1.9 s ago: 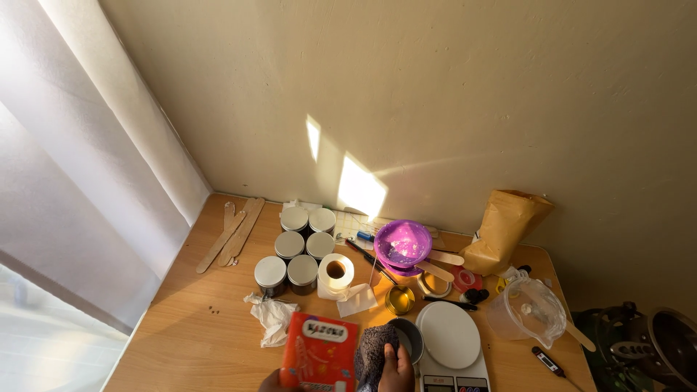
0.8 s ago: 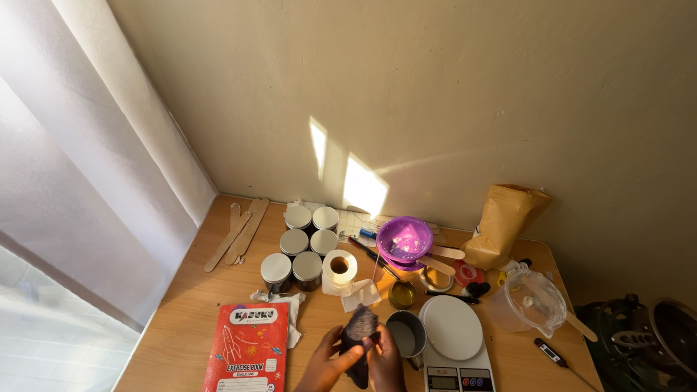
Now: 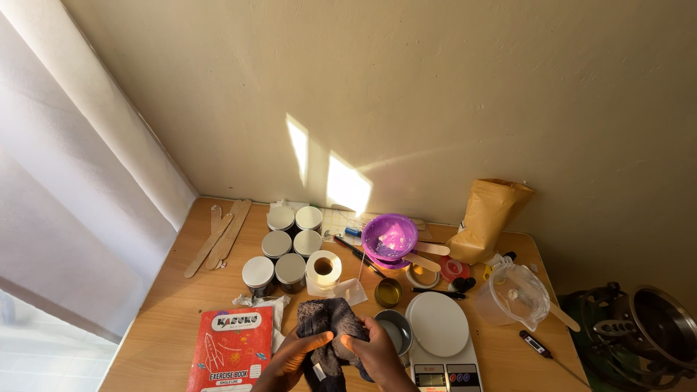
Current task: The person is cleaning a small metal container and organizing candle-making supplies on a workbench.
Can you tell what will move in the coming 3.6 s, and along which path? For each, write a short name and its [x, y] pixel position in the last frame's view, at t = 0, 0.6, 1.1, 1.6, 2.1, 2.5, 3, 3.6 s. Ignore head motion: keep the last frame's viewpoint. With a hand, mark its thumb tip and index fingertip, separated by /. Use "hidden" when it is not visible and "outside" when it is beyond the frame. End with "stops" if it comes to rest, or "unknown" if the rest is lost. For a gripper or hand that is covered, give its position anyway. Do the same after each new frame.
dark gray cloth: [327, 340] [330, 350] [324, 354] [331, 356] [329, 346] [329, 348] [332, 341] [332, 351]
left hand: [334, 332]/[333, 318] [316, 327]/[336, 328] [287, 328]/[329, 337] [329, 351]/[327, 337] [340, 357]/[334, 329] [342, 362]/[335, 334] [343, 350]/[337, 324] [351, 374]/[339, 339]
right hand: [344, 335]/[344, 321] [334, 349]/[333, 325] [334, 361]/[330, 321] [347, 372]/[340, 342] [346, 381]/[339, 347] [351, 378]/[341, 346] [346, 364]/[342, 335] [355, 388]/[345, 357]

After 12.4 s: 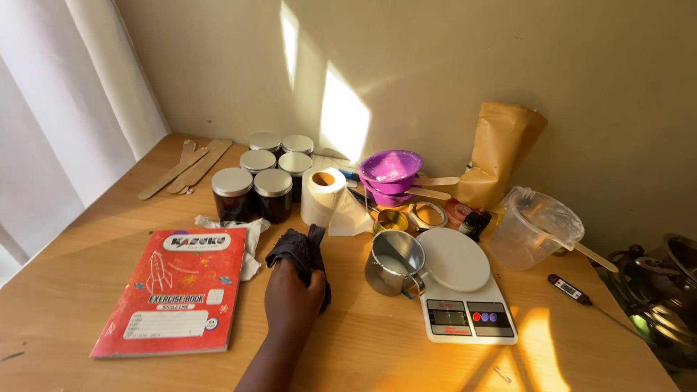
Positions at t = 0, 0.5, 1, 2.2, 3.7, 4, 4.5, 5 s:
dark gray cloth: [301, 259] [297, 268] [310, 261] [312, 264] [287, 263] [287, 263] [287, 263] [282, 253]
small steel cup with handle: [394, 262] [394, 262] [394, 262] [396, 264] [385, 281] [377, 268] [381, 257] [379, 267]
left hand: [315, 269]/[303, 274] [306, 261]/[299, 270] [319, 257]/[314, 269] [318, 256]/[312, 272] [387, 306]/[367, 246] [385, 294]/[365, 238] [389, 293]/[368, 233] [323, 283]/[314, 245]

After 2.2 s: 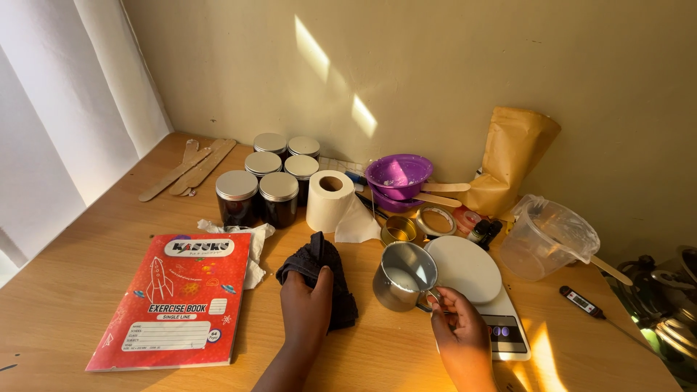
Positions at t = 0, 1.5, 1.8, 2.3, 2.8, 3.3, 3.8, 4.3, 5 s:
dark gray cloth: [319, 279] [292, 277] [292, 277] [292, 277] [287, 266] [261, 226] [179, 211] [163, 183] [184, 201]
small steel cup with handle: [405, 277] [394, 296] [387, 282] [390, 271] [388, 280] stops
left hand: [325, 269]/[318, 287] [398, 325]/[376, 259] [396, 311]/[374, 251] [400, 311]/[377, 245] [329, 296]/[320, 256] [251, 219]/[252, 199] [175, 191]/[190, 197] [166, 171]/[161, 168] [187, 244]/[153, 247]
right hand: [436, 308]/[437, 289] [426, 315]/[435, 278] [444, 298]/[443, 278] [476, 211]/[479, 203] [438, 212]/[438, 203] [308, 221]/[302, 211] [207, 200]/[214, 183] [182, 296]/[173, 293] [218, 304]/[226, 287]

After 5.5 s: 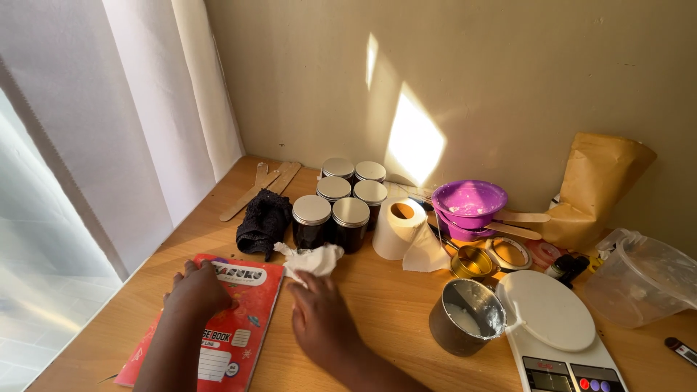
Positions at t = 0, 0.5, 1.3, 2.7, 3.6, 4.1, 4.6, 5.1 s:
red exercise book: [207, 323] [193, 320] stops
crumpled white tissue: [311, 260] [334, 263] [319, 261] [304, 258] [298, 262] [295, 254] [304, 256] [304, 253]
left hand: [238, 304]/[202, 262] [303, 262]/[302, 248] [294, 263]/[289, 254] [290, 276]/[288, 255] [297, 268]/[283, 265] [285, 255]/[278, 277] [284, 263]/[287, 257] [284, 257]/[288, 247]
right hand: [296, 310]/[286, 287] [339, 283]/[332, 266] [318, 289]/[295, 275] [328, 275]/[320, 247] [296, 320]/[298, 304] [306, 258]/[307, 253] [313, 274]/[293, 268] [315, 263]/[306, 249]

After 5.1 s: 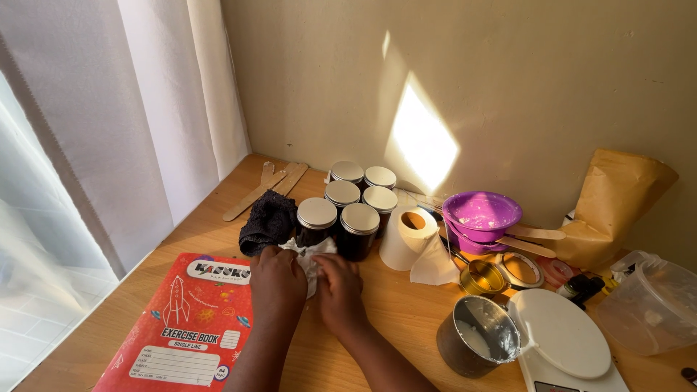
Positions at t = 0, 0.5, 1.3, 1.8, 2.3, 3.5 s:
toilet paper roll: [408, 237] [408, 237] [408, 242] [424, 250] [414, 174] [422, 230]
left hand: [290, 265]/[294, 254] [304, 241]/[335, 242] [401, 280]/[414, 295] [374, 211]/[388, 216] [399, 227]/[420, 212] [391, 317]/[393, 321]
right hand: [322, 273]/[312, 257] [335, 267]/[322, 241] [406, 248]/[411, 220] [424, 218]/[429, 229] [452, 176]/[448, 182] [392, 228]/[394, 224]

